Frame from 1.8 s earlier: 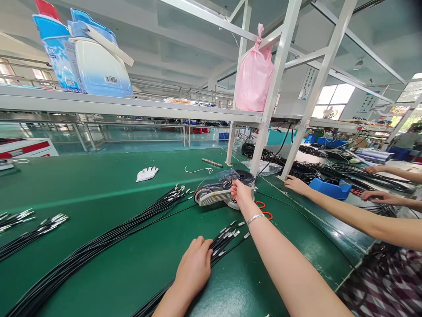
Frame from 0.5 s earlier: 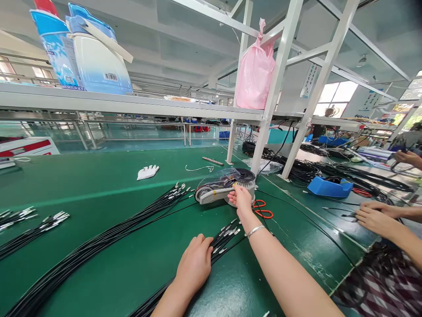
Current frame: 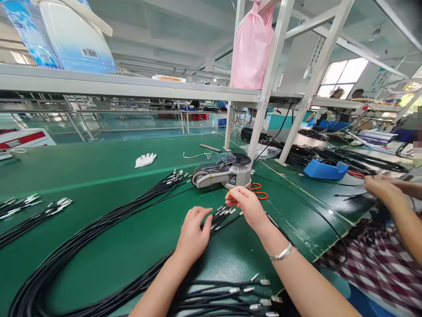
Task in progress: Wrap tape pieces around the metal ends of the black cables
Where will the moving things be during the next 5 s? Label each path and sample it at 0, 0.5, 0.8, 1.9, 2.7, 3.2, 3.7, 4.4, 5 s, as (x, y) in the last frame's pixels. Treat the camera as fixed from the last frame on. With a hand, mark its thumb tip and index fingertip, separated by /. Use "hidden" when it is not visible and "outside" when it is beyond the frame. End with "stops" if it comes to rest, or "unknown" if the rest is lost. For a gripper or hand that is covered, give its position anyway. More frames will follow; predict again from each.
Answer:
small yellow tape piece: (229, 195) (240, 171) (245, 160) (254, 233) (260, 259) (265, 280) (267, 278) (300, 268) (283, 224)
black cable with metal ends: (241, 212) (241, 212) (241, 212) (241, 212) (241, 212) (241, 212) (241, 212) (249, 212) (265, 238)
left hand: (211, 217)/(215, 212) (223, 218)/(222, 219) (208, 212)/(207, 208) (248, 231)/(246, 227) (262, 276)/(263, 279) (266, 286)/(268, 289) (265, 286)/(268, 282) (252, 219)/(254, 221) (272, 250)/(272, 249)
right hand: (230, 191)/(230, 197) (223, 225)/(222, 227) (246, 165)/(243, 166) (257, 238)/(257, 239) (262, 281)/(257, 268) (267, 285)/(265, 284) (270, 282)/(267, 284) (302, 265)/(297, 266) (281, 233)/(282, 224)

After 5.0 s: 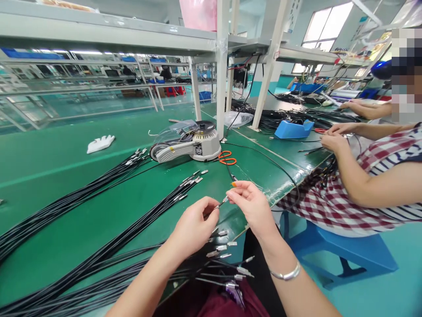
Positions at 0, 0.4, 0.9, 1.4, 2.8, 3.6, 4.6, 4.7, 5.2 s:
small yellow tape piece: (234, 184) (234, 206) (227, 208) (226, 206) (223, 201) (213, 196) (217, 199) stops
black cable with metal ends: (224, 201) (225, 199) (226, 202) (227, 203) (222, 199) (214, 194) (218, 197) stops
left hand: (222, 209)/(224, 209) (223, 207)/(226, 202) (221, 211)/(222, 206) (219, 215)/(228, 212) (217, 209)/(220, 205) (212, 202)/(213, 206) (216, 203)/(215, 209) (216, 203)/(216, 210) (216, 205)/(218, 215)
right hand: (230, 192)/(235, 185) (236, 206)/(235, 207) (229, 209)/(229, 213) (228, 209)/(227, 213) (226, 204)/(228, 199) (228, 202)/(227, 206) (222, 203)/(222, 208) stops

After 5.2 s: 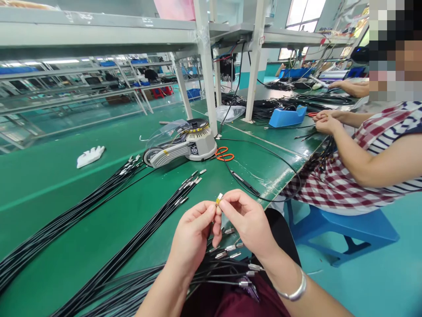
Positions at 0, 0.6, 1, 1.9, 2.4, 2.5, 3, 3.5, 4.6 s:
small yellow tape piece: (218, 202) (226, 228) (234, 212) (230, 213) (233, 211) (236, 212) (240, 214) (242, 213) (240, 209)
black cable with metal ends: (219, 199) (226, 228) (235, 211) (230, 213) (233, 211) (236, 212) (241, 213) (242, 213) (236, 213)
left hand: (217, 206)/(221, 216) (229, 227)/(227, 240) (234, 215)/(230, 227) (232, 218)/(232, 224) (233, 217)/(237, 214) (235, 218)/(238, 211) (235, 219)/(238, 201) (239, 219)/(244, 214) (232, 225)/(233, 226)
right hand: (223, 204)/(223, 210) (230, 220)/(226, 221) (242, 203)/(239, 203) (229, 205)/(232, 210) (236, 204)/(236, 208) (239, 206)/(238, 208) (249, 214)/(244, 207) (247, 213)/(245, 213) (245, 206)/(246, 210)

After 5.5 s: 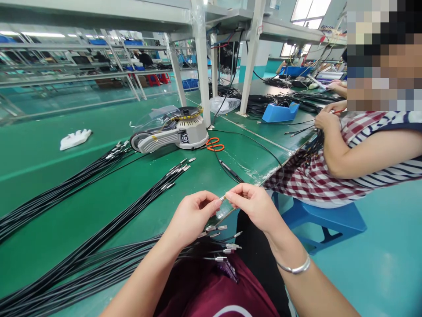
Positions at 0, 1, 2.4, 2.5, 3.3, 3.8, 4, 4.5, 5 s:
small yellow tape piece: hidden hidden hidden (183, 118) (177, 148) (175, 185) (177, 185) (168, 205) (162, 206)
left hand: (224, 201)/(220, 210) (227, 204)/(228, 212) (164, 201)/(169, 192) (165, 202)/(173, 196) (163, 199)/(169, 194) (161, 200)/(166, 198) (157, 206)/(162, 202) (159, 207)/(163, 204) (152, 212)/(162, 210)
right hand: (227, 194)/(229, 200) (231, 199)/(231, 201) (188, 120)/(187, 128) (183, 117)/(180, 126) (178, 148)/(177, 151) (166, 190)/(175, 186) (169, 190)/(177, 186) (167, 208)/(164, 212) (162, 208)/(160, 213)

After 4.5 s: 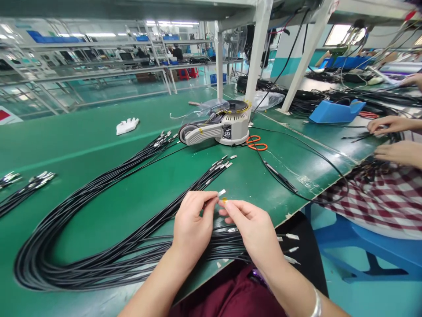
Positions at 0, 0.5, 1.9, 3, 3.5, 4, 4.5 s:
small yellow tape piece: (224, 199) (219, 199) (216, 196) (213, 194) (211, 195) (210, 197) (208, 212)
black cable with metal ends: (221, 193) (219, 193) (218, 192) (215, 192) (214, 193) (212, 195) (208, 212)
left hand: (215, 200)/(219, 197) (210, 204)/(221, 203) (211, 201)/(218, 193) (207, 199)/(211, 198) (209, 197)/(210, 204) (210, 199)/(210, 209) (213, 213)/(210, 225)
right hand: (226, 203)/(219, 205) (220, 201)/(214, 205) (218, 200)/(213, 203) (215, 199)/(214, 202) (214, 197)/(213, 202) (214, 199)/(213, 203) (216, 210)/(211, 211)

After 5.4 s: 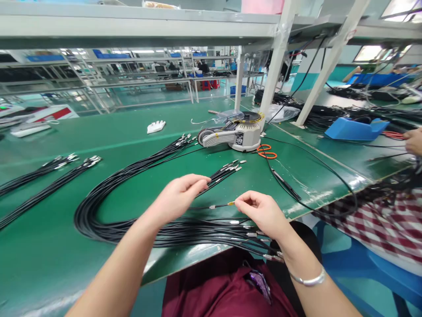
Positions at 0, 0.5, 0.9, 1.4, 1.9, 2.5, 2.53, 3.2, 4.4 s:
black cable with metal ends: (228, 204) (230, 206) (233, 206) (234, 207) (233, 207) (237, 209) (238, 208) (237, 212) hidden
left hand: (211, 187)/(215, 190) (227, 209)/(230, 214) (231, 208)/(230, 215) (232, 208)/(230, 215) (232, 211)/(230, 219) (237, 211)/(237, 217) (237, 211)/(238, 217) (236, 213)/(236, 221) (238, 170)/(242, 169)
right hand: (236, 203)/(237, 208) (237, 205)/(238, 209) (237, 204)/(238, 208) (238, 205)/(240, 210) (236, 204)/(237, 209) (241, 211)/(239, 213) (241, 211)/(239, 213) (241, 211)/(241, 217) (267, 200)/(264, 206)

